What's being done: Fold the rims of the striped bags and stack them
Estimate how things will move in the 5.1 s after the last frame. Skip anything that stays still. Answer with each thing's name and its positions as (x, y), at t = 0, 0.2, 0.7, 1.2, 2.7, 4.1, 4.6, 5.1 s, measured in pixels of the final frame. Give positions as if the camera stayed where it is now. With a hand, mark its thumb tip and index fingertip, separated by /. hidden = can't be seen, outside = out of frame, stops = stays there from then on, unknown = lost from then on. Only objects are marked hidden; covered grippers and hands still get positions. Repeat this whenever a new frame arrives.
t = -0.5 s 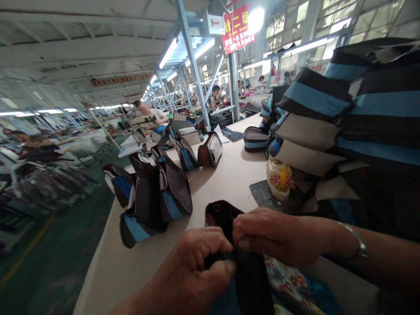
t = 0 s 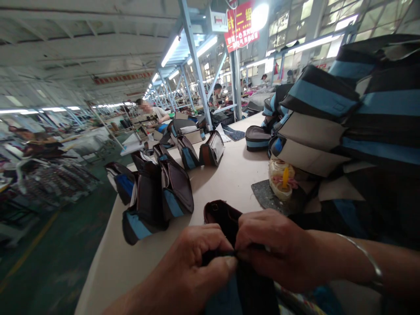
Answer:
black bag with blue stripe: (236, 270) (231, 270) (240, 273) (243, 269) hidden (257, 130) (259, 127) (259, 127)
black bag with brown and blue stripes: (211, 150) (211, 150) (211, 150) (211, 150) (211, 150) (211, 150) (207, 150) (214, 203)
left hand: (232, 258)/(227, 276) (234, 242)/(228, 277) (240, 266)/(229, 283) (233, 262)/(222, 273) unknown
right hand: (251, 257)/(250, 263) (254, 273)/(252, 278) (249, 262)/(255, 271) (249, 266)/(272, 262) unknown

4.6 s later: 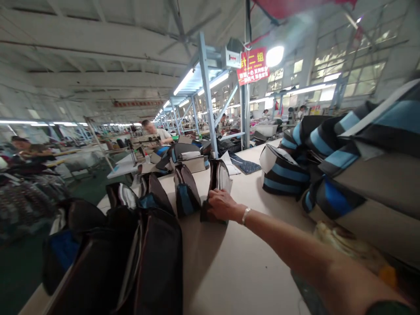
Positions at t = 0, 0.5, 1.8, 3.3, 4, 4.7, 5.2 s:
black bag with brown and blue stripes: (217, 192) outside hidden hidden hidden hidden hidden

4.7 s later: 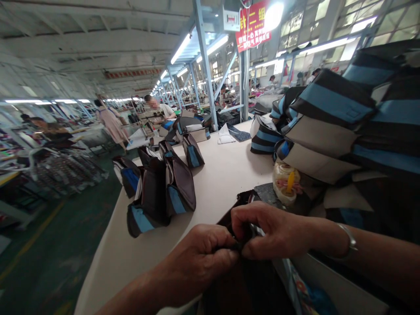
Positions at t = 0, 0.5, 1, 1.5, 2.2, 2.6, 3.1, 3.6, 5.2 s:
black bag with brown and blue stripes: (244, 267) (243, 266) (244, 264) (243, 263) (247, 264) (245, 262) (245, 262) (244, 261) (249, 214)
left hand: (235, 258)/(231, 267) (233, 258)/(228, 270) (234, 254)/(229, 268) (239, 257)/(225, 270) (240, 258)/(226, 272) (233, 253)/(222, 267) (229, 249)/(218, 266) (238, 236)/(219, 260) (209, 172)/(217, 164)
right hand: (249, 259)/(242, 245) (244, 258)/(241, 246) (250, 253)/(242, 244) (238, 238)/(238, 240) (241, 236)/(240, 239) (242, 244)/(241, 250) (236, 251)/(237, 245) (254, 257)/(251, 260) (221, 215)/(225, 215)

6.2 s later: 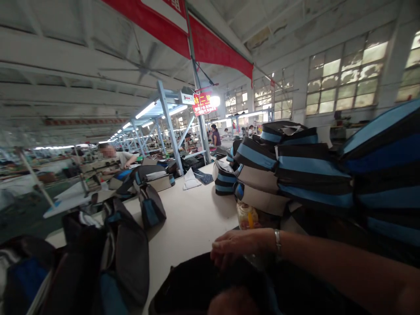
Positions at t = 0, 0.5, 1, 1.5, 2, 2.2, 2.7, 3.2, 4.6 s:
black bag with brown and blue stripes: (207, 284) outside outside outside outside outside outside outside outside
left hand: (243, 307)/(237, 309) outside outside outside outside outside outside outside outside
right hand: (213, 247)/(216, 266) outside outside outside outside outside outside outside outside

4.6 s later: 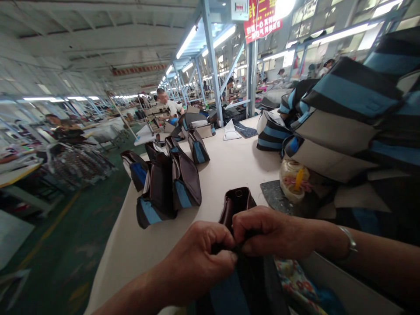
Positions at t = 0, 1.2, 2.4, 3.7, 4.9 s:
black bag with brown and blue stripes: (240, 262) (242, 257) (239, 257) (240, 256) (240, 249)
left hand: (230, 261)/(227, 264) (238, 253)/(222, 265) (227, 254)/(230, 264) (226, 255)/(230, 264) (224, 252)/(210, 260)
right hand: (244, 256)/(243, 252) (243, 246)/(244, 252) (245, 245)/(238, 239) (240, 254)/(235, 253) (227, 241)/(232, 247)

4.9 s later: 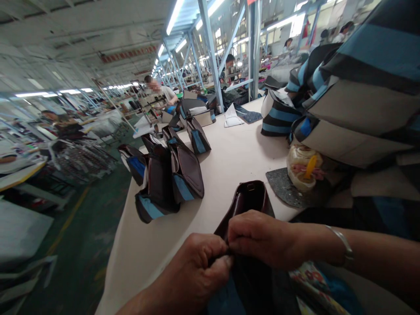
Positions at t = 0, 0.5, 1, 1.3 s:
black bag with brown and blue stripes: (248, 258) (248, 263) (247, 272) (251, 276)
left hand: (229, 262)/(212, 273) (226, 264)/(217, 283) (239, 261)/(216, 284) (237, 274)/(231, 290)
right hand: (232, 249)/(238, 254) (251, 257)/(239, 261) (260, 282)/(246, 267) (259, 255)/(247, 255)

